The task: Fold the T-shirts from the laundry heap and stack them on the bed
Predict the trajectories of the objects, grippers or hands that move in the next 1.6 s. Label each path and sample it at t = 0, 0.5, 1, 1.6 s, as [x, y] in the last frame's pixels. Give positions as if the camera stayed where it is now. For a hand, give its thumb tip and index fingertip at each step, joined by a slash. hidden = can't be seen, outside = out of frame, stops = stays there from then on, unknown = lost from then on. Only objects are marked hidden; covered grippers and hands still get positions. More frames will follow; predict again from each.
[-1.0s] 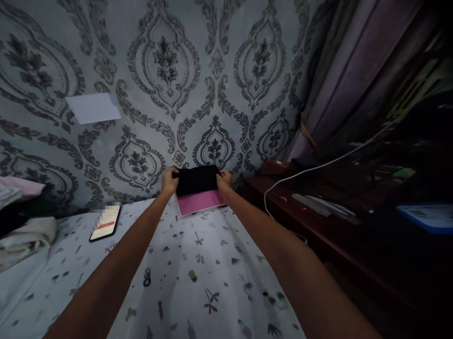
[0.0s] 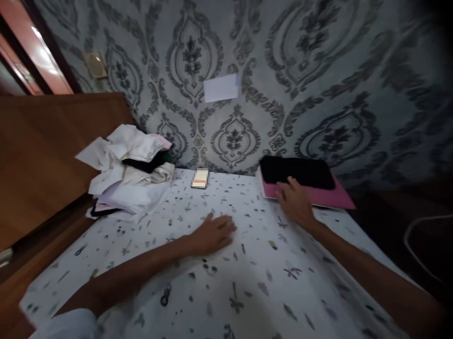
white T-shirt with small black logo: [142, 198] [151, 196] [169, 225] [196, 278]
left hand: [230, 242]/[238, 230] [137, 203]/[141, 204] [124, 289]/[126, 288] outside/[35, 331]
right hand: [277, 192]/[273, 184] [199, 251]/[192, 239] [157, 248]/[163, 218] [226, 238]/[219, 216]

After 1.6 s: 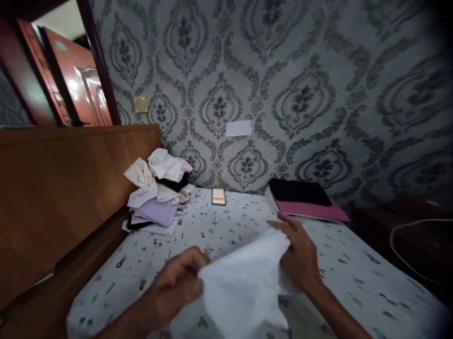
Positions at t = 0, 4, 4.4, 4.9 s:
white T-shirt with small black logo: [244, 284] [221, 284] [225, 294] [225, 294]
right hand: [276, 240]/[265, 222] outside outside outside

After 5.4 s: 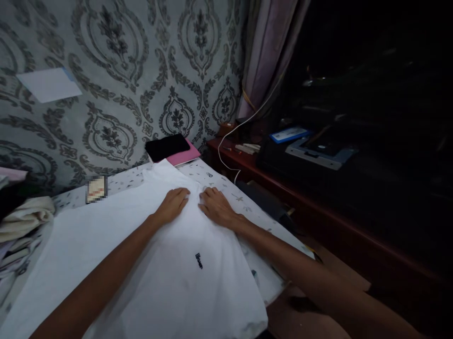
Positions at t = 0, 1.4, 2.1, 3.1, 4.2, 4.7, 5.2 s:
white T-shirt with small black logo: [152, 259] [149, 250] [132, 249] [137, 262] [161, 247] [163, 245] [130, 266]
left hand: [187, 198]/[191, 195] [188, 185]/[188, 178] [232, 224]/[228, 227] [167, 290]/[165, 254] [58, 219]/[59, 220] [70, 211]/[66, 210] [55, 217]/[55, 211]
right hand: [201, 204]/[202, 201] [205, 193]/[205, 193] [264, 327]/[254, 325] unknown

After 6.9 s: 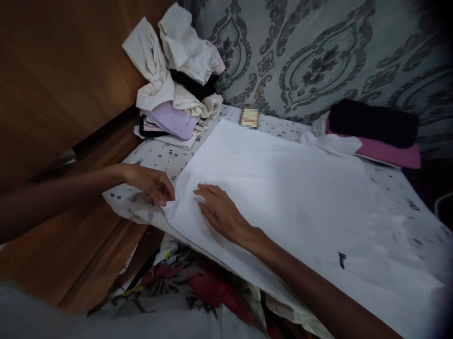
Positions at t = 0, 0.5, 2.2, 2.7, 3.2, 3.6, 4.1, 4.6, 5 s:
white T-shirt with small black logo: [283, 212] [287, 211] [258, 195] [261, 197] [270, 201] [267, 204] [262, 204] [255, 205] [259, 206]
left hand: [165, 208]/[169, 206] [159, 209]/[163, 199] [232, 125]/[232, 122] [230, 118]/[228, 120] [219, 130]/[216, 131] [220, 133]/[218, 134] [210, 138]/[210, 137] [210, 140]/[209, 141] [212, 142]/[211, 142]
right hand: [200, 203]/[191, 194] [179, 200]/[174, 186] [364, 147]/[365, 143] [380, 132]/[387, 135] [417, 201]/[421, 203] [385, 214]/[381, 211] [422, 221]/[408, 221] [398, 178]/[397, 181] [377, 200]/[379, 201]

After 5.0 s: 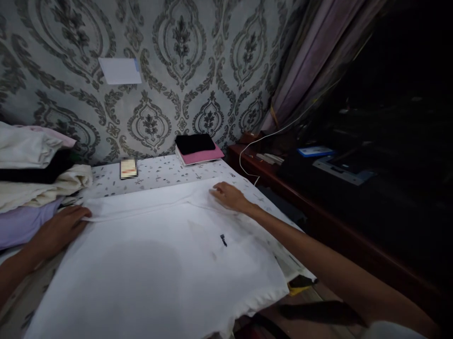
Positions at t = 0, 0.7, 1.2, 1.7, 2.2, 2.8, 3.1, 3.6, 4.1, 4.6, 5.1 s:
white T-shirt with small black logo: [163, 248] [161, 251] [162, 251] [170, 253] [174, 253] [175, 254] [177, 253] [177, 245] [175, 248] [175, 248] [169, 247]
right hand: [211, 191]/[214, 190] [224, 219]/[225, 224] [219, 195]/[216, 194] [216, 192]/[215, 185] [206, 216]/[202, 220] [181, 226]/[175, 215] [168, 217]/[163, 222] [173, 205]/[171, 202] [195, 201]/[192, 200] [87, 222]/[86, 222] [84, 234]/[82, 236]

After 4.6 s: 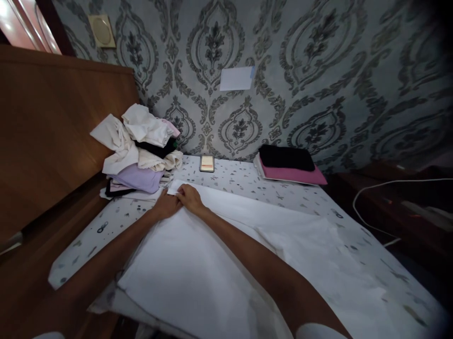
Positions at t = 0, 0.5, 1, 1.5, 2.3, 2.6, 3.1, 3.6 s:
white T-shirt with small black logo: [237, 256] [233, 252] [232, 249] [231, 258] [224, 253] [230, 258] [231, 262] [226, 268]
left hand: [183, 200]/[182, 201] [184, 205]/[187, 199] [170, 187]/[175, 188] [177, 183]/[175, 183] [179, 186]/[173, 183] [193, 189]/[193, 189] [265, 246]/[284, 239] [269, 259]/[272, 255]
right hand: [177, 194]/[177, 194] [175, 201]/[174, 202] [221, 211]/[217, 212] [288, 231]/[285, 229] [325, 224]/[317, 217] [316, 236]/[307, 234] [316, 298]/[299, 287] [325, 298]/[312, 292]

